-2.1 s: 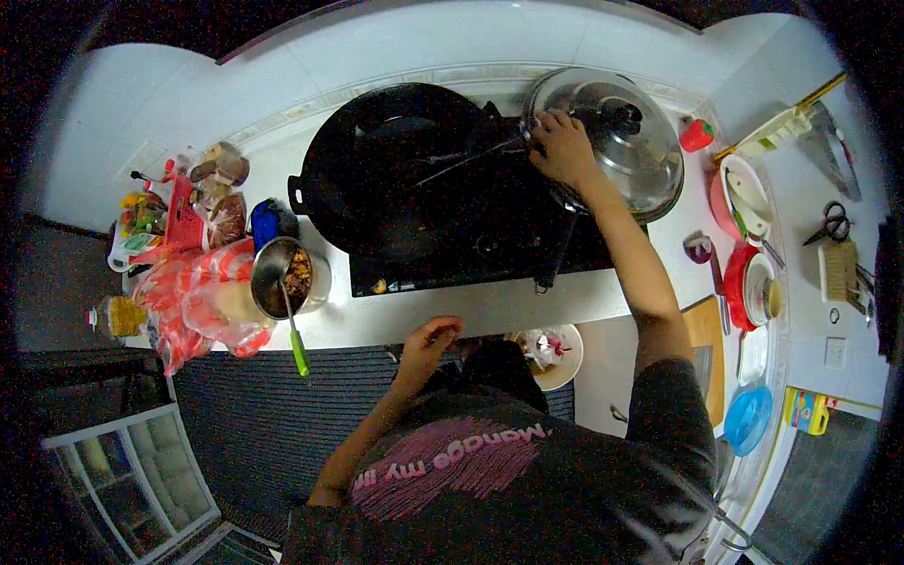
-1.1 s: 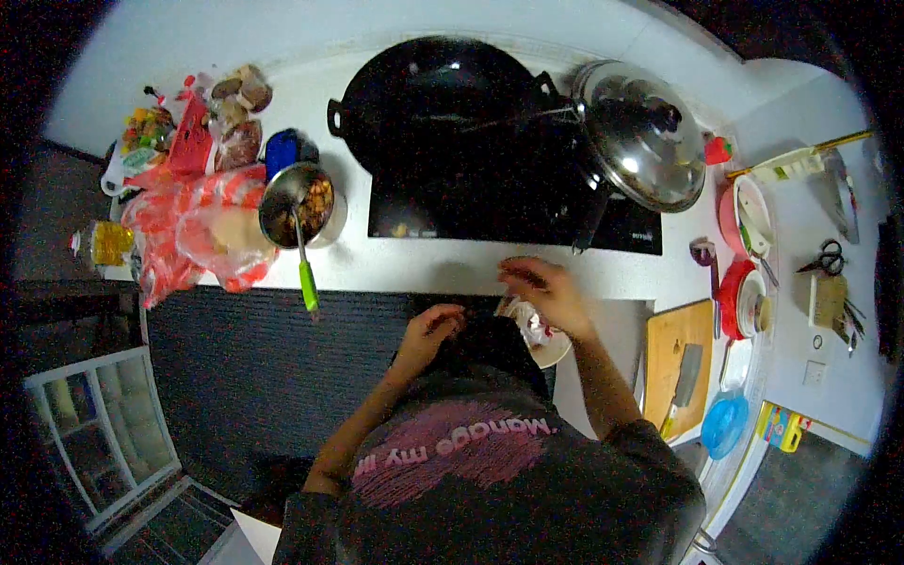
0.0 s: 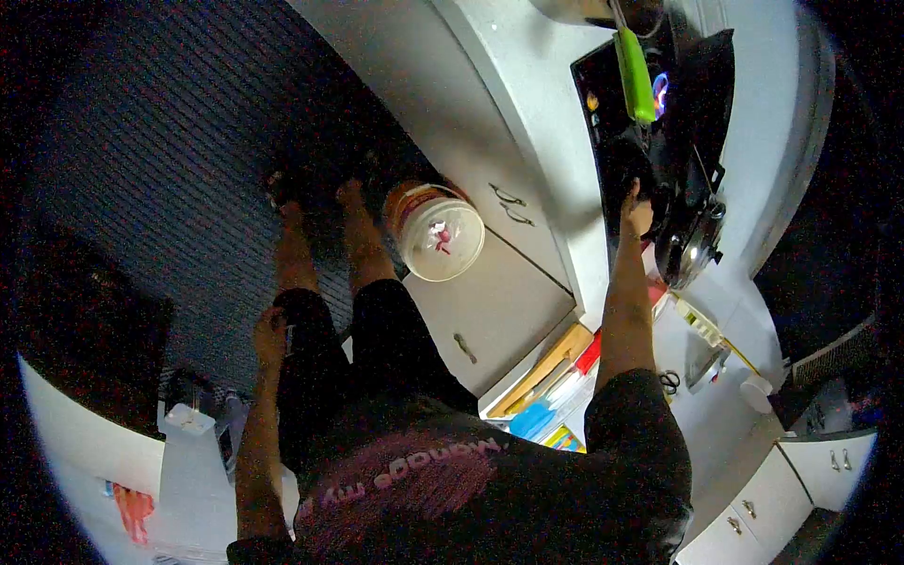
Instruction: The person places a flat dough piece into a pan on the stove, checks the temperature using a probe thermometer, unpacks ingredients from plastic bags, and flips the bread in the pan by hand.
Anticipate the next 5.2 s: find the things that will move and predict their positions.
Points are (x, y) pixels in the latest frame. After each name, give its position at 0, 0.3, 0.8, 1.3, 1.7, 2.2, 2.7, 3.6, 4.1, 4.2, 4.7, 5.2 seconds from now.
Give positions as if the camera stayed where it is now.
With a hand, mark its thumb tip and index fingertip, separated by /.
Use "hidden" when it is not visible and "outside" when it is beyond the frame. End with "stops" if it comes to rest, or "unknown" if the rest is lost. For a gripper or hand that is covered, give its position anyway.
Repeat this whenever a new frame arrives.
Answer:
steel bowl of fried spices: (600, 10) (600, 10) (600, 10) (600, 10) outside outside outside stops
green-handled ladle: (631, 59) (631, 59) (631, 59) (631, 59) (564, 35) outside outside stops
left hand: (282, 317)/(277, 304) (275, 315)/(275, 306) (272, 311)/(270, 306) (414, 164)/(419, 145) outside outside unknown
right hand: (635, 178)/(634, 207) (629, 180)/(632, 207) (631, 180)/(632, 208) (594, 221)/(572, 224) (683, 130)/(633, 97) (706, 17)/(686, 7) outside outside outside outside unknown

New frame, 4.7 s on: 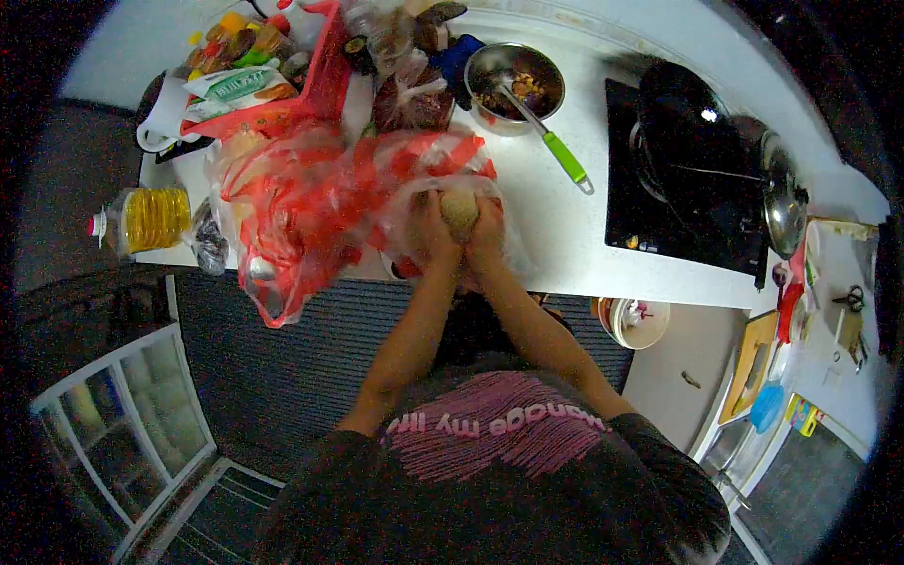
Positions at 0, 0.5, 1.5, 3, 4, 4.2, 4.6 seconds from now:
clear plastic bag of sesame seeds: (452, 226) (452, 226) (452, 226) (467, 236) (472, 224) (463, 218) (459, 224)
handful of sesame seeds: (458, 212) (455, 222) (714, 150) (683, 154) stops
left hand: (430, 195)/(438, 192) (419, 208)/(431, 199) (702, 116)/(713, 126) (489, 224)/(488, 203) (439, 189)/(440, 184) (448, 195)/(445, 191) (454, 198)/(449, 197)
right hand: (481, 196)/(472, 190) (478, 199)/(458, 196) (752, 156)/(740, 143) (625, 210)/(609, 203) (489, 231)/(496, 209) (500, 206)/(498, 205) (495, 205)/(494, 208)

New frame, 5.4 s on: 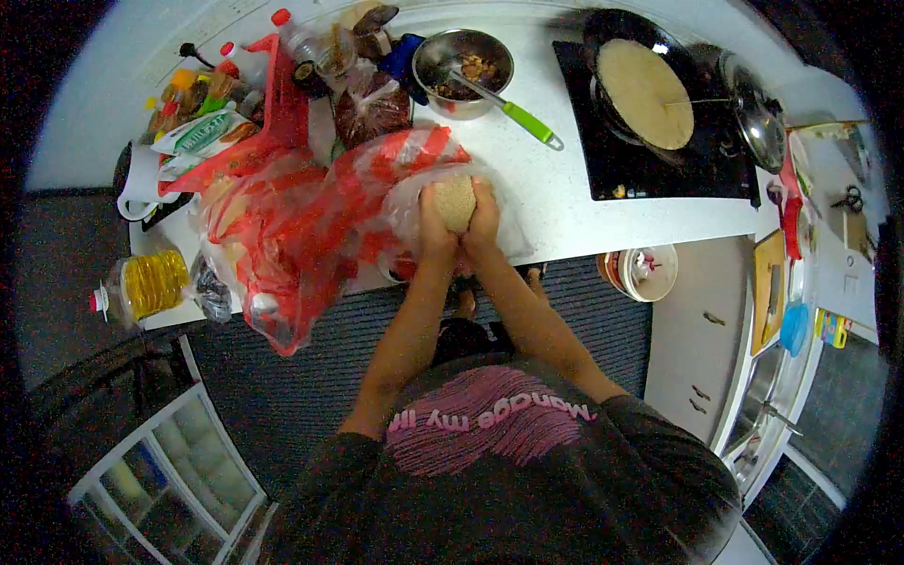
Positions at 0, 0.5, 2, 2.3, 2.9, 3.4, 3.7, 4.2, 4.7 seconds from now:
clear plastic bag of sesame seeds: (445, 215) (445, 215) (445, 215) (445, 215) (445, 215) (452, 212) (478, 210) (482, 202) (471, 195)
left hand: (426, 187)/(446, 179) (425, 193)/(448, 188) (711, 34)/(700, 45) (712, 41)/(708, 48) (431, 202)/(436, 194) (400, 184)/(406, 180) (436, 180)/(435, 177) (470, 176)/(468, 177) (470, 178)/(470, 181)
right hand: (479, 181)/(465, 178) (483, 187)/(464, 186) (689, 49)/(690, 47) (734, 69)/(724, 67) (474, 185)/(459, 178) (490, 218)/(496, 199) (512, 223)/(512, 201) (509, 180)/(507, 183) (509, 174)/(498, 174)

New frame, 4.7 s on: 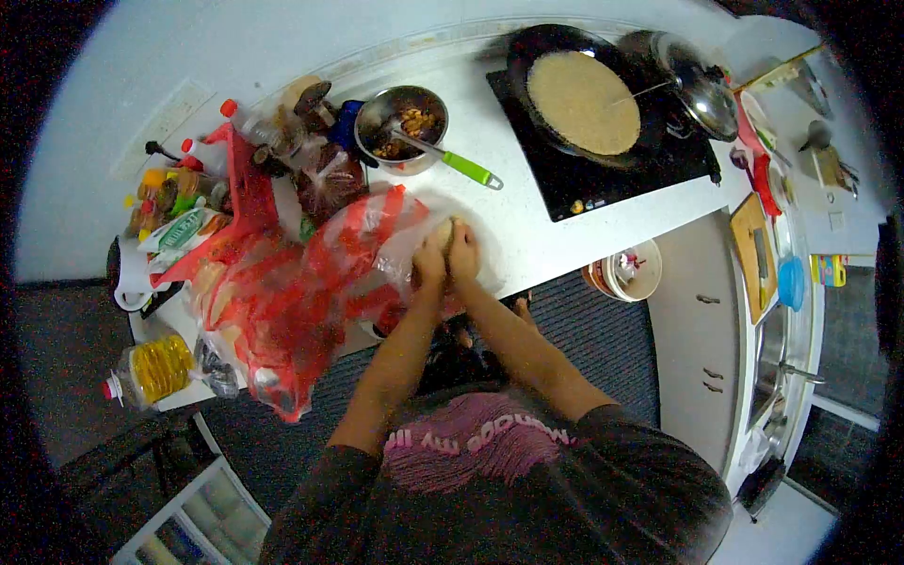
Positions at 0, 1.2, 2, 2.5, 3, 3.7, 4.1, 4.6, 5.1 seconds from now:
handful of sesame seeds: (444, 234) (446, 262) (612, 79) (619, 53) (639, 53) (647, 52) (647, 54) hidden hidden
left hand: (429, 229)/(431, 231) (407, 258)/(425, 242) (582, 49)/(607, 55) (589, 25)/(611, 29) (611, 16)/(636, 30) (616, 15)/(641, 30) (618, 17)/(644, 34) (616, 17)/(638, 34) (608, 18)/(629, 35)
right hand: (461, 220)/(453, 221) (464, 235)/(452, 240) (634, 66)/(622, 60) (642, 45)/(635, 39) (662, 47)/(659, 42) (673, 53)/(670, 47) (670, 57)/(665, 48) (667, 56)/(660, 47) (651, 56)/(647, 52)

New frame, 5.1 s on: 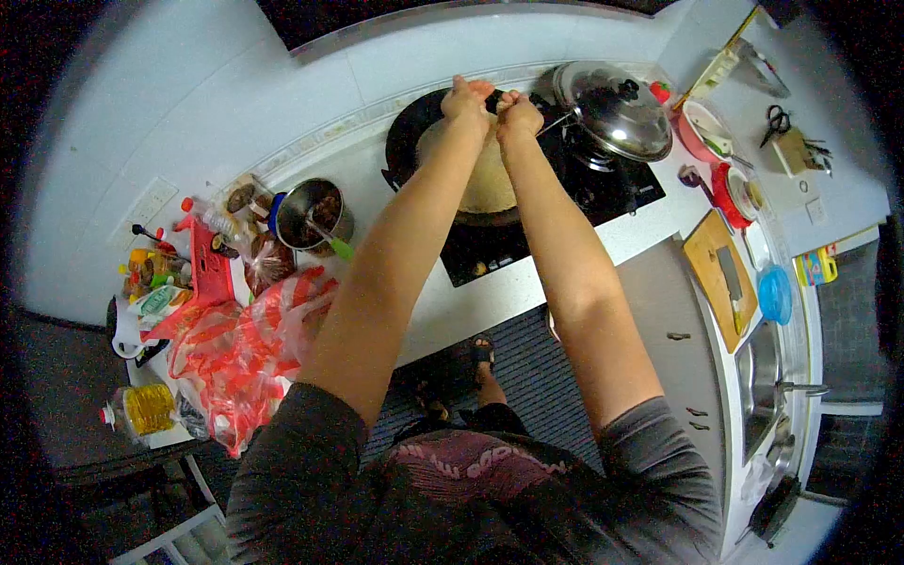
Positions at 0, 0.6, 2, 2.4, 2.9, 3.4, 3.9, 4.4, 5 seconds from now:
clear plastic bag of sesame seeds: (305, 328) (305, 328) (344, 318) (341, 324) (335, 333) (334, 330) (340, 334) (351, 321) (351, 321)
left hand: (452, 74)/(478, 83) (441, 82)/(467, 82) (338, 303)/(339, 293) (332, 324)/(326, 304) (323, 359)/(317, 334) (320, 353)/(323, 330) (334, 354)/(326, 333) (340, 400)/(323, 383) (400, 454)/(375, 449)
right hand: (521, 94)/(515, 92) (526, 96)/(521, 93) (329, 316)/(334, 312) (339, 327)/(342, 320) (348, 333)/(352, 329) (352, 332)/(348, 321) (360, 324)/(352, 307) (597, 123)/(583, 98) (587, 117)/(566, 100)

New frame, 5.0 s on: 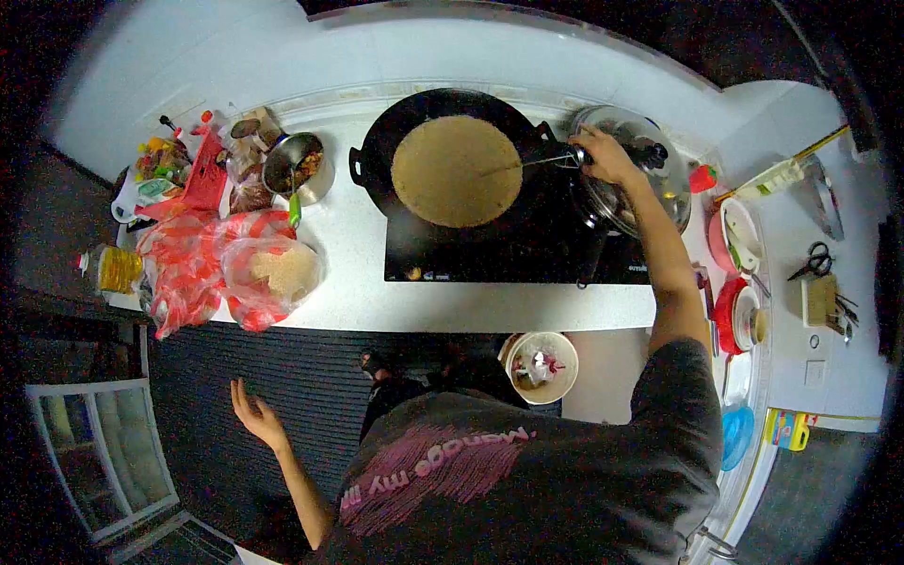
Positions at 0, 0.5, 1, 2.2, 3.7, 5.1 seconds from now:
probe thermometer with dial: (548, 160) (546, 170) (519, 180) (505, 179) (551, 151) (549, 156)
left hand: (255, 397)/(239, 382) (269, 381)/(256, 364) (282, 386)/(270, 369) (304, 391)/(295, 377) (314, 403)/(303, 387) (314, 397)/(305, 385)
right hand: (588, 165)/(570, 139) (580, 191)/(570, 152) (529, 203)/(519, 159) (515, 202)/(499, 160) (583, 166)/(579, 135) (580, 174)/(579, 141)

